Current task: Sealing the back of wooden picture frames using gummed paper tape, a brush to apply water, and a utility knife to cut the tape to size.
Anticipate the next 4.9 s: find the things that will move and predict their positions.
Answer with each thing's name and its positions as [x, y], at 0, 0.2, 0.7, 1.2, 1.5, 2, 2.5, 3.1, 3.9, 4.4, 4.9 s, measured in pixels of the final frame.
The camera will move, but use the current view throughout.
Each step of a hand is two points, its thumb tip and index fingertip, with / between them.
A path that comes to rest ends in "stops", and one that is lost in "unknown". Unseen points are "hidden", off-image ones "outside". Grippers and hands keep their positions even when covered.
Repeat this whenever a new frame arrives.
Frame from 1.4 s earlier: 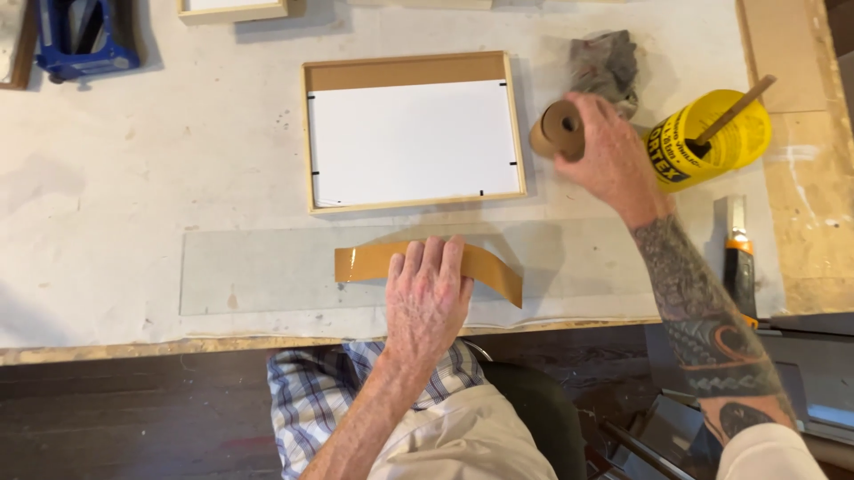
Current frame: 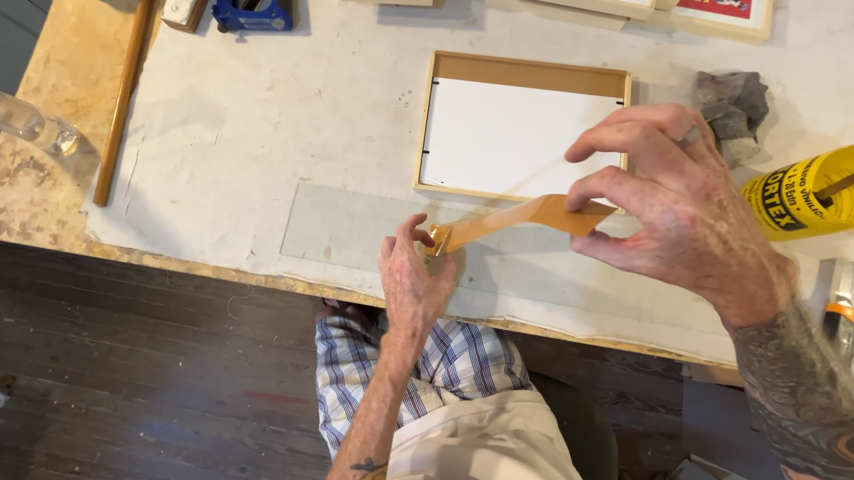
brown gummed paper tape strip: [523, 213] [532, 218] [520, 184] [515, 186] [513, 189] [510, 192] [516, 189] [516, 187] [517, 188] [515, 188] [523, 190]
left hand: [444, 258]/[424, 218] [434, 246]/[416, 209] [430, 175]/[438, 135] [422, 178]/[436, 138] [423, 179]/[434, 139] [423, 179]/[431, 140] [426, 172]/[432, 142] stops
right hand: [565, 218]/[584, 203] [606, 212]/[615, 196] [607, 197]/[613, 195] [602, 202]/[606, 197] [600, 209]/[603, 204] [598, 215]/[600, 204] [607, 210]/[609, 191] [613, 211]/[631, 199] [622, 206]/[638, 198] [611, 213]/[633, 196] [622, 216]/[649, 199]

